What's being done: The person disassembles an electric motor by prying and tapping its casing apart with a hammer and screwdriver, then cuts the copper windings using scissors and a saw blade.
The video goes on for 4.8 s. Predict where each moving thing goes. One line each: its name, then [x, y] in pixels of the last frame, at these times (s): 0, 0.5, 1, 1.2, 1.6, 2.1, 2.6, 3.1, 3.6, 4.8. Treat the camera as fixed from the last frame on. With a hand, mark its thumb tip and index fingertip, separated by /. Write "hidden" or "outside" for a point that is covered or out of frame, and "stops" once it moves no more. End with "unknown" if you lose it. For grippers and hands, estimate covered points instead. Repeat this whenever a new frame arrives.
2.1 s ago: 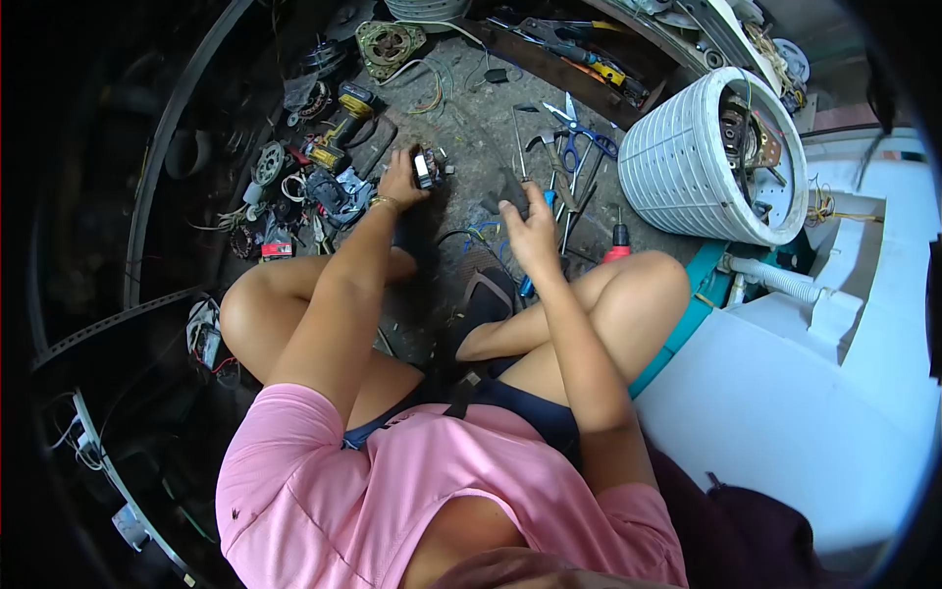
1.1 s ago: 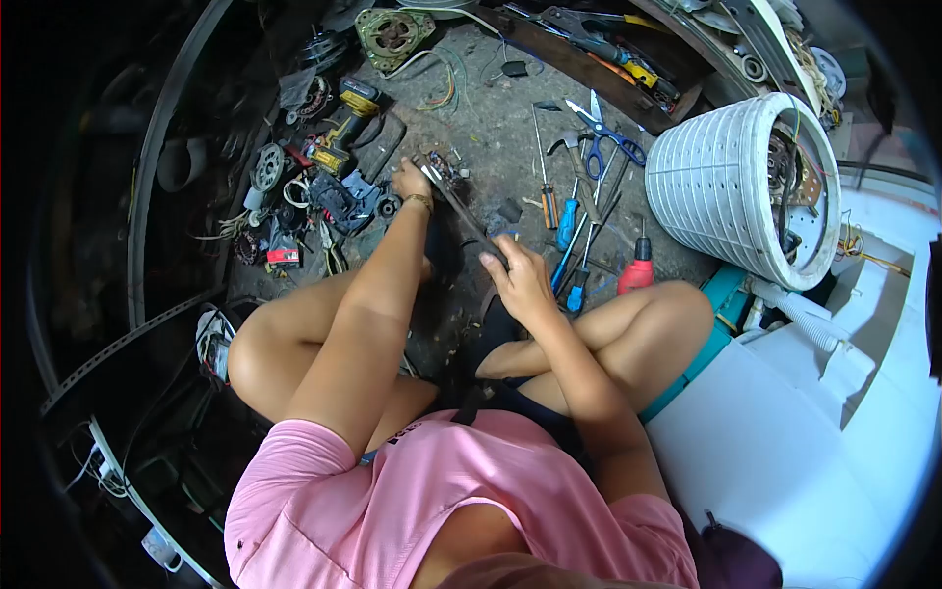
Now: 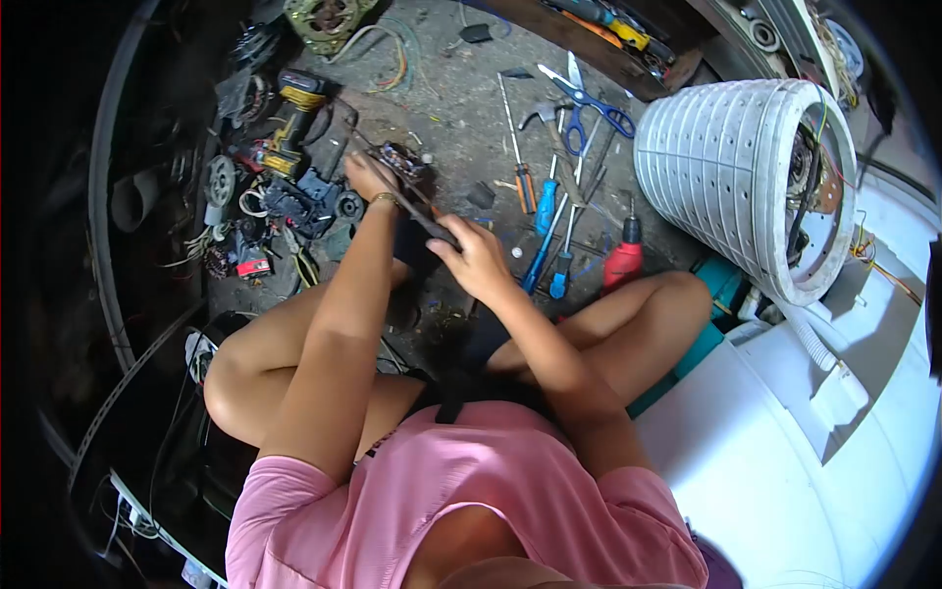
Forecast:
hacksaw: [397, 193] [418, 220] [395, 188] [369, 160] [386, 172] [416, 199] [418, 203] [378, 162] [364, 149] [381, 175]
right hand: [433, 243]/[441, 223] [450, 274]/[459, 254] [431, 239]/[439, 218] [411, 215]/[421, 200] [428, 227]/[439, 212] [452, 251]/[460, 229] [446, 243]/[455, 224] [415, 209]/[426, 196] [406, 201]/[417, 187] [420, 215]/[429, 199]

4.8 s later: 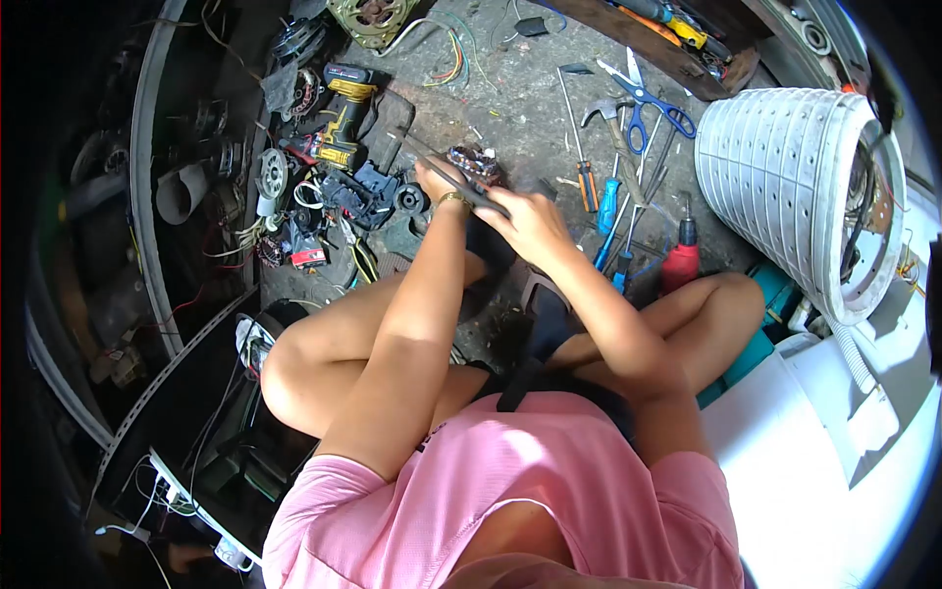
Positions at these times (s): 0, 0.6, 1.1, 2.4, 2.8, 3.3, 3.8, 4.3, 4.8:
hacksaw: [446, 174] [484, 204] [492, 204] [441, 167] [439, 154] [454, 171] [477, 183] [495, 201] [509, 213]
right hand: [487, 215]/[495, 199] [522, 247]/[530, 228] [535, 244]/[542, 222] [485, 219]/[496, 206] [477, 205]/[486, 188] [497, 218]/[505, 202] [518, 233]/[524, 214] [535, 250]/[541, 231] [547, 262]/[554, 242]

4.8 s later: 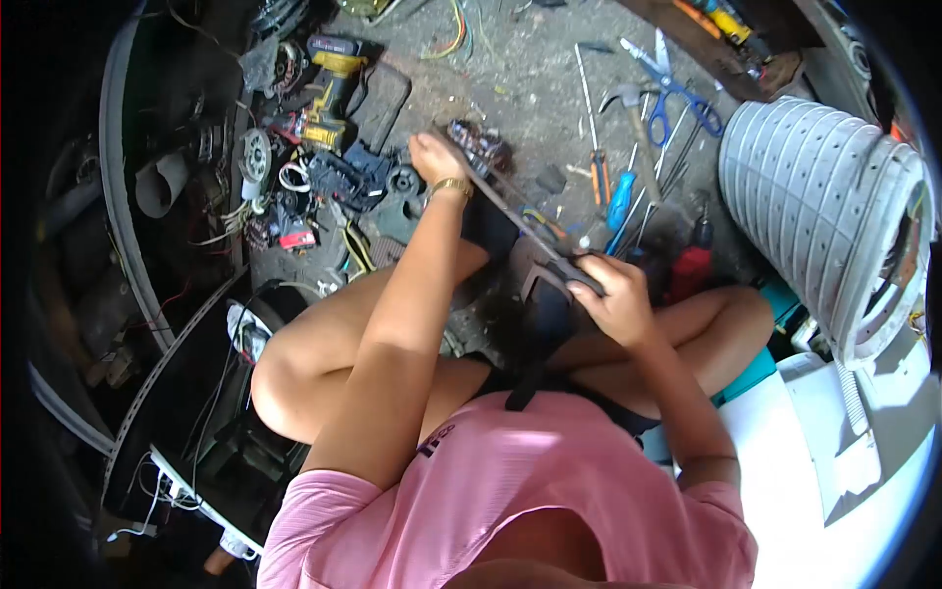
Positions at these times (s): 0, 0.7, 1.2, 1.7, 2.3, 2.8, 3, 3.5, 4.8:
hacksaw: [515, 216] [474, 170] [433, 138] [432, 139] [509, 216] [515, 217] [438, 149] [437, 139] [478, 167]
right hand: [555, 274]/[564, 252] [517, 219]/[525, 199] [475, 195]/[487, 173] [477, 197]/[487, 177] [545, 268]/[556, 248] [554, 278]/[566, 254] [488, 199]/[498, 178] [474, 188]/[484, 166] [512, 218]/[519, 194]

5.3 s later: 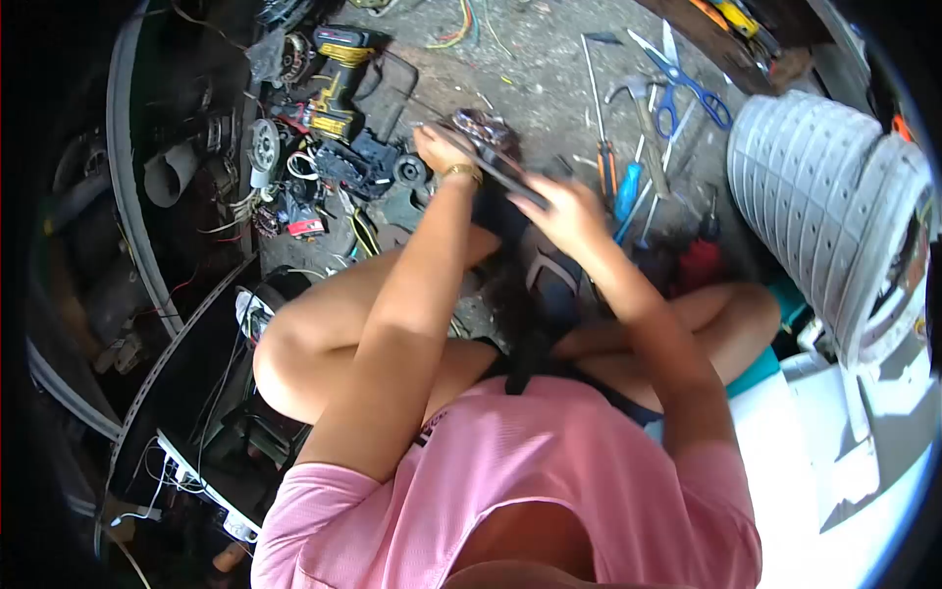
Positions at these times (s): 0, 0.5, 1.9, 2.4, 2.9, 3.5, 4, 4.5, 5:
hacksaw: [474, 156] [444, 142] [444, 143] [458, 150] [479, 157] [520, 201] [523, 188] [523, 184] [515, 170]
right hand: [512, 204]/[522, 183] [491, 186]/[502, 167] [495, 198]/[503, 184] [513, 205]/[522, 192] [527, 214]/[534, 198] [563, 253]/[570, 231] [578, 247]/[584, 227] [564, 239]/[569, 214] [553, 222]/[558, 201]

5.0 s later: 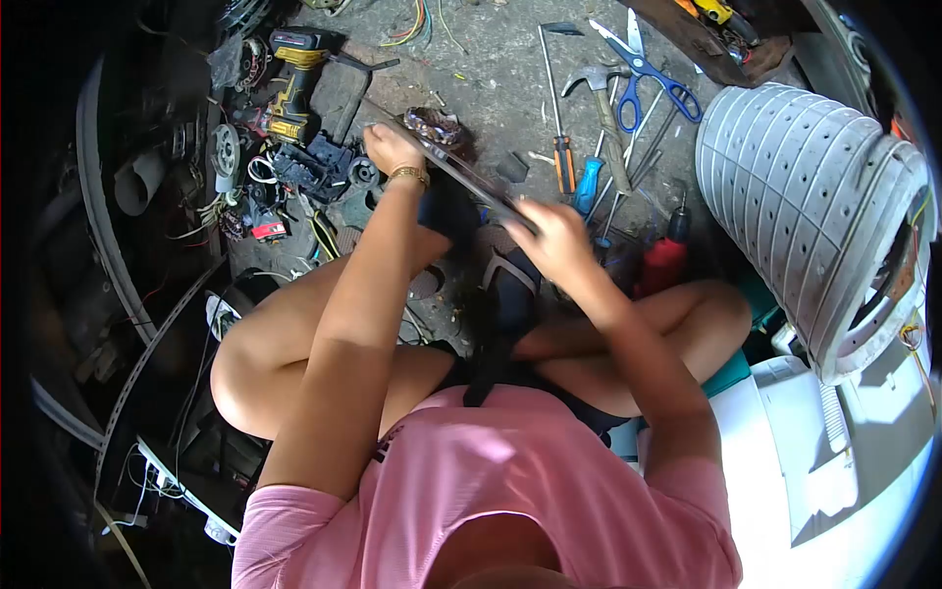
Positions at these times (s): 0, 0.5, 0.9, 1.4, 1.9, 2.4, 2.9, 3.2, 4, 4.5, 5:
hacksaw: [456, 172] [462, 164] [469, 204] [469, 202] [470, 199] [470, 194] [393, 134] [483, 113] [534, 158] [512, 161] [512, 161]
left hand: [375, 124]/[381, 127] [372, 125]/[378, 127] [374, 125]/[382, 128] [374, 126]/[384, 128] [371, 125]/[378, 126] [373, 126]/[383, 129] [384, 118]/[374, 118] [258, 140]/[253, 142] outside outside outside
right hand: [497, 226]/[503, 203] [524, 220]/[530, 202] [516, 267]/[530, 246] [519, 262]/[529, 238] [516, 256]/[527, 234] [514, 253]/[523, 228] [396, 168]/[409, 154] [454, 221]/[467, 194] [491, 288]/[503, 263] outside outside

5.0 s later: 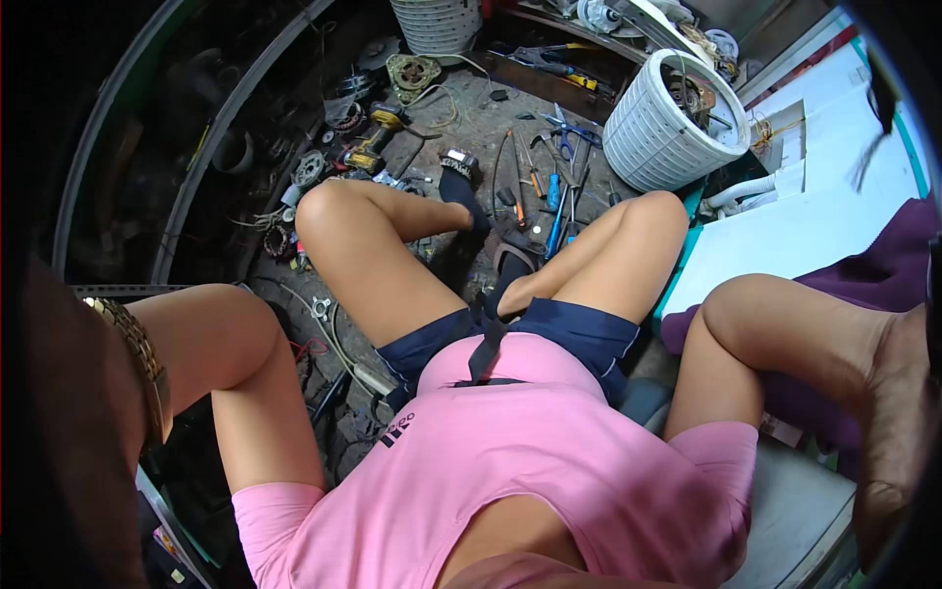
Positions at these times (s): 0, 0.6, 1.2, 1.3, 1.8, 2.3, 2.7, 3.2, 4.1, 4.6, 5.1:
hacksaw: [508, 183] [508, 183] [508, 183] [508, 183] [508, 183] [508, 183] [507, 179] [510, 173] [541, 166] stops
black plastic housing with yellow face: [362, 187] [362, 187] [362, 187] [362, 187] [362, 187] [362, 181] [362, 177] [346, 164] [301, 160] stops
dark plastic casing with sticker: [389, 180] [389, 180] [389, 180] [389, 180] [389, 180] [389, 180] [389, 180] [389, 180] [389, 187] [376, 179] [293, 193]

